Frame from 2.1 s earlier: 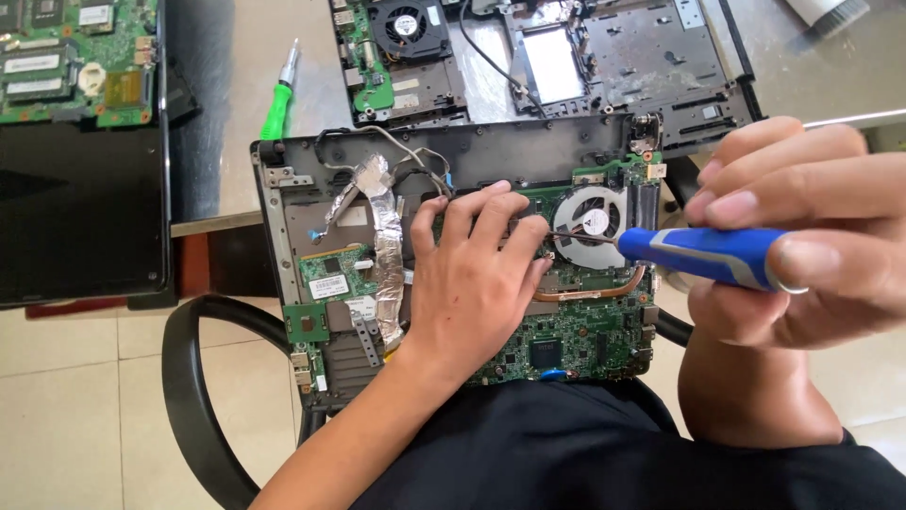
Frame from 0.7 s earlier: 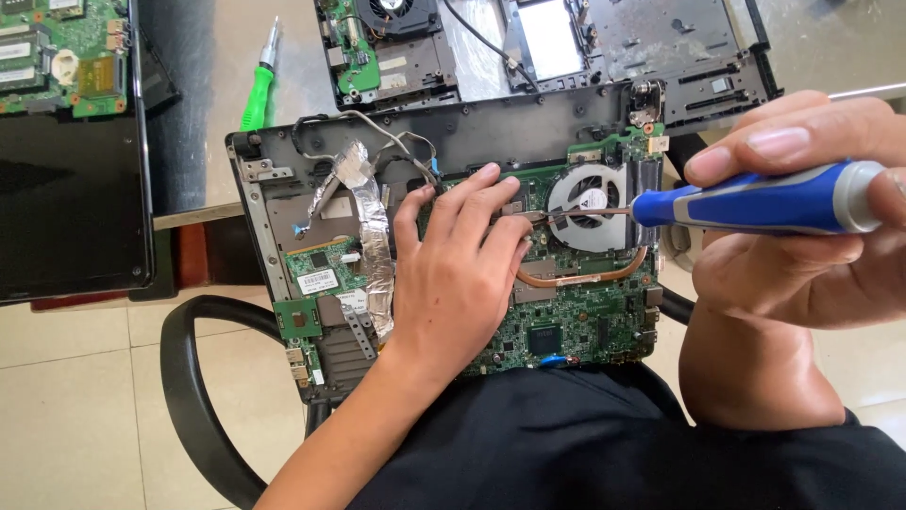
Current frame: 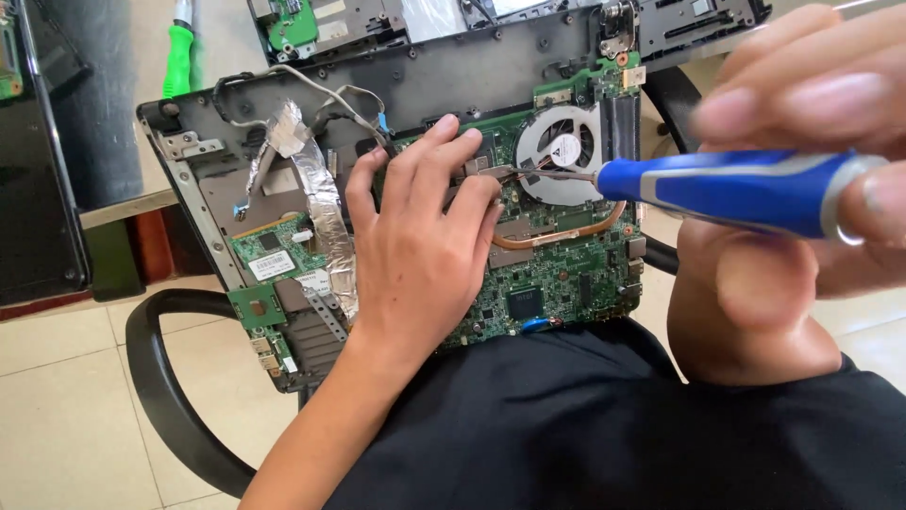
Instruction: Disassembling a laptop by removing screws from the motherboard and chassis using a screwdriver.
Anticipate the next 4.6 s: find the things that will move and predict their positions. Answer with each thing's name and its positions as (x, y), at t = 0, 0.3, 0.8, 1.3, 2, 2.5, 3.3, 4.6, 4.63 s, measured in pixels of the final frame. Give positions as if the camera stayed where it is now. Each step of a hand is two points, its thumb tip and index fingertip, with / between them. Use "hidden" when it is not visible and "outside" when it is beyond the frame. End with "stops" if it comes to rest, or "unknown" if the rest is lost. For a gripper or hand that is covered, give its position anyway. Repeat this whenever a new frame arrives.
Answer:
blue and grey screwdriver: (694, 187) (676, 193) (664, 175) (662, 185) (658, 138) (668, 165) (688, 247) (673, 204) (673, 212)
left hand: (491, 196)/(486, 195) (488, 195)/(486, 196) (487, 197)/(486, 194) (489, 199)/(487, 196) (484, 199)/(486, 194) (493, 204)/(490, 189) (488, 199)/(494, 172) stops
right hand: (777, 306)/(842, 191) (789, 281)/(795, 205) (709, 276)/(735, 241) (694, 257)/(790, 197) (744, 198)/(796, 109) (672, 251)/(816, 147) (725, 356)/(838, 270) (754, 268)/(884, 217) (725, 275)/(879, 240)

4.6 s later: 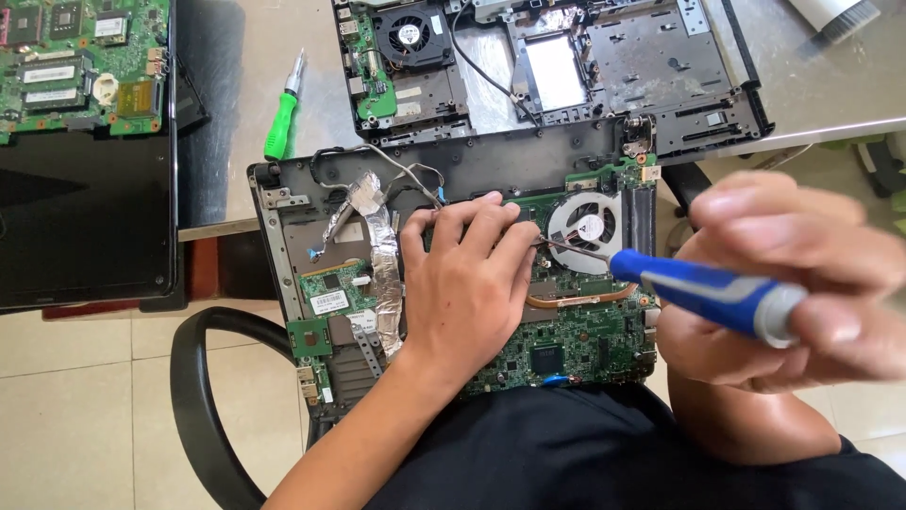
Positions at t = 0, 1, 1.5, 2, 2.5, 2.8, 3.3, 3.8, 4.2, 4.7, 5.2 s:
blue and grey screwdriver: (682, 283) (694, 252) (700, 243) (689, 264) (692, 218) (703, 233) (699, 217) (714, 232) (853, 171) (852, 149) (864, 143)
left hand: (531, 244)/(529, 239) (527, 251)/(533, 224) (526, 250)/(534, 236) (526, 242)/(536, 220) (538, 236)/(538, 230) (545, 234)/(540, 235) (535, 227)/(545, 228) (544, 225)/(546, 226) (534, 227)/(544, 230) (534, 234)/(550, 229) (527, 232)/(554, 231)
right hand: (723, 337)/(823, 316) (758, 283)/(803, 261) (756, 290)/(853, 238) (702, 328)/(797, 273) (785, 251)/(831, 201) (761, 266)/(845, 226) (736, 257)/(829, 204) (760, 236)/(842, 209) outside outside outside

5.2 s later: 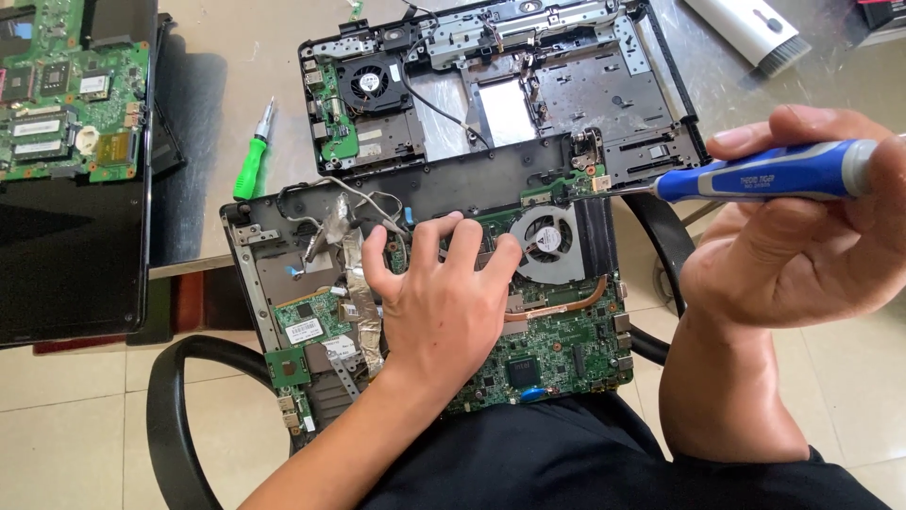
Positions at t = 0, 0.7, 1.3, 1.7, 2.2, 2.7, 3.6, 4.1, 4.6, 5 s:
blue and grey screwdriver: (733, 178) (707, 179) (717, 145) (699, 150) (702, 157) (702, 166) (733, 107) (728, 120) (730, 123) (748, 126)
left hand: (479, 258)/(503, 256) (492, 248)/(497, 255) (483, 254)/(501, 256) (484, 248)/(498, 260) (483, 253)/(500, 257) (486, 254)/(500, 257) (531, 184)/(552, 184) (536, 182)/(559, 190) (541, 183)/(560, 195) (562, 203)/(554, 192)
right hand: (810, 206)/(896, 154) (765, 211)/(840, 160) (781, 161)/(881, 105) (753, 170)/(846, 94) (733, 187)/(842, 121) (782, 207)/(835, 145) (822, 100)/(895, 14) (816, 118)/(890, 35) (824, 113)/(902, 42) (854, 126)/outside

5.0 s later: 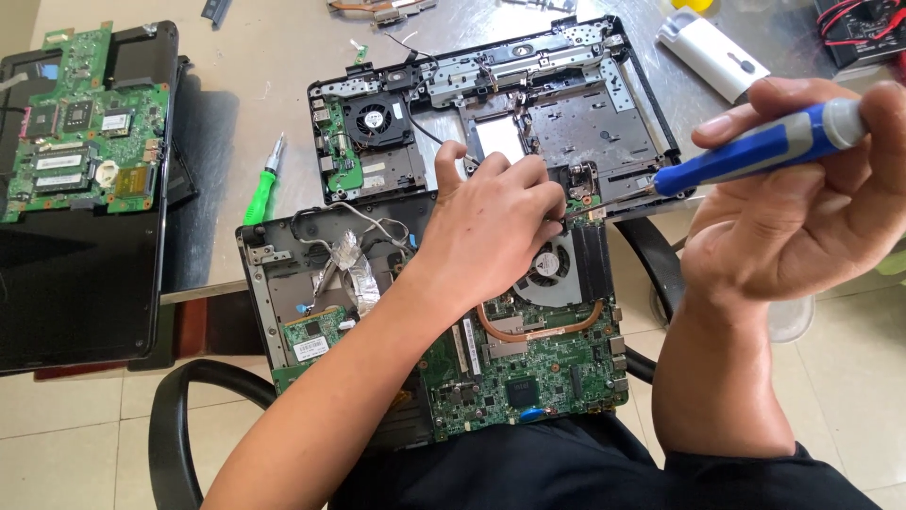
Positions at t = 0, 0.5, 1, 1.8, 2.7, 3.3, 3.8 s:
blue and grey screwdriver: (722, 162) (798, 141) (639, 184) (677, 189) (698, 261) (620, 297) (607, 282)
left hand: (559, 229)/(551, 218) (522, 152)/(534, 136) (437, 21)/(443, 32) (448, 54)/(462, 32) (495, 261)/(493, 270) (501, 254)/(495, 277) (511, 263)/(503, 275)
right hand: (815, 161)/(883, 103) (889, 151)/outside (710, 162)/(731, 128) (748, 169)/(767, 145) (828, 307)/(811, 236) (672, 315)/(730, 296) (648, 324)/(686, 294)

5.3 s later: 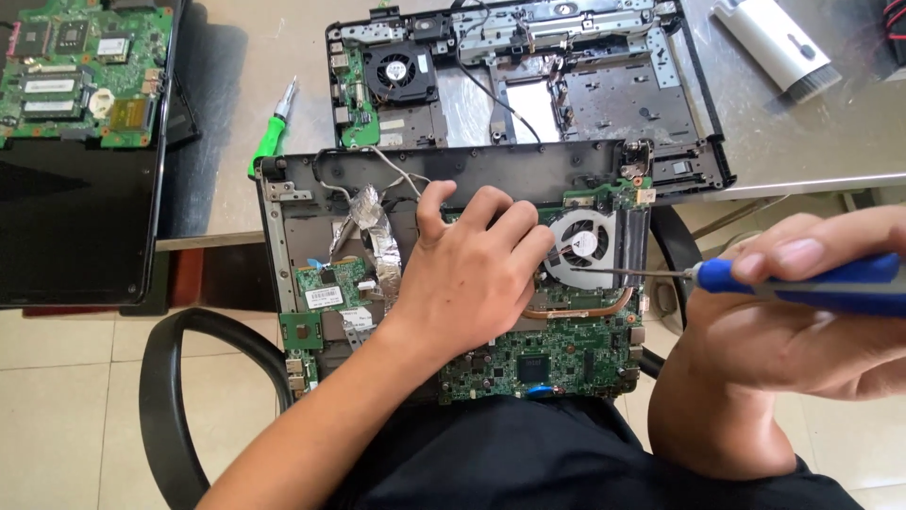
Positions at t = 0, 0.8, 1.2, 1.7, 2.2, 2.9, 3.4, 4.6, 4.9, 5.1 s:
blue and grey screwdriver: (757, 279) (659, 338) (669, 348) (651, 346) (648, 339) (643, 341) (644, 341) (628, 332) (619, 346) (602, 341)
left hand: (523, 257)/(531, 252) (507, 234)/(531, 254) (515, 225)/(537, 255) (503, 233)/(529, 254) (511, 233)/(535, 251) (535, 243)/(532, 255) (532, 240)/(538, 255) (490, 213)/(490, 236) (480, 215)/(490, 238) (483, 216)/(492, 238)
right hand: outside/(899, 269) (705, 434)/(746, 390) (718, 415)/(759, 387) (708, 404)/(732, 386) (709, 419)/(720, 381) (687, 403)/(705, 370) (687, 417)/(705, 385) (683, 396)/(661, 348) (670, 381)/(645, 355) (618, 434)/(645, 383)

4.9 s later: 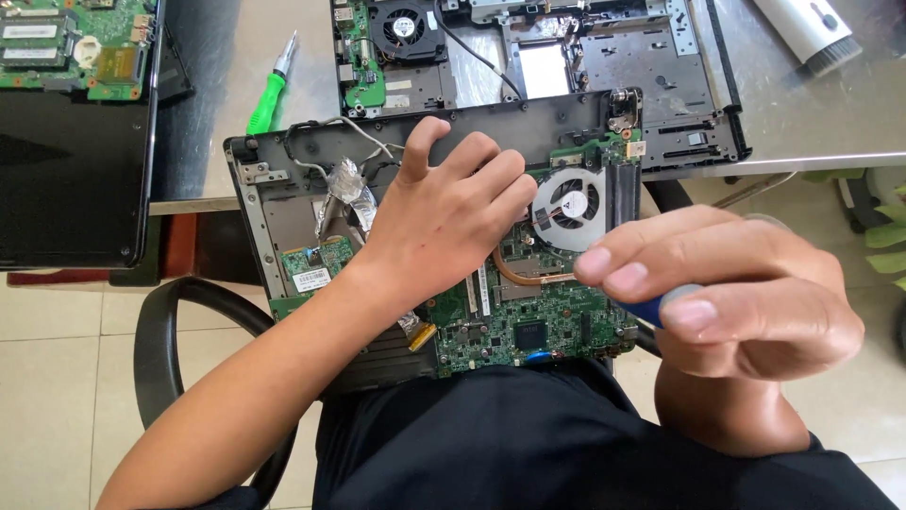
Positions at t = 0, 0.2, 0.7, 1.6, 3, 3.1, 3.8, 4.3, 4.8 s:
blue and grey screwdriver: (640, 306) (623, 300) (621, 307) (632, 287) (666, 274) (680, 256) (679, 267) (683, 290) (696, 304)
left hand: (488, 180)/(498, 204) (491, 182)/(500, 204) (510, 187)/(502, 201) (514, 227)/(556, 215) (520, 225)/(521, 233) (529, 215)/(523, 223) (501, 222)/(494, 239) (501, 240)/(489, 223) (526, 277)/(519, 278)
right hand: (692, 341)/(667, 315) (636, 394)/(669, 342) (690, 343)/(674, 323) (655, 373)/(700, 311) (694, 343)/(757, 258) (747, 300)/(830, 234) (704, 308)/(814, 267) (774, 360)/(798, 305) (734, 312)/(839, 321)

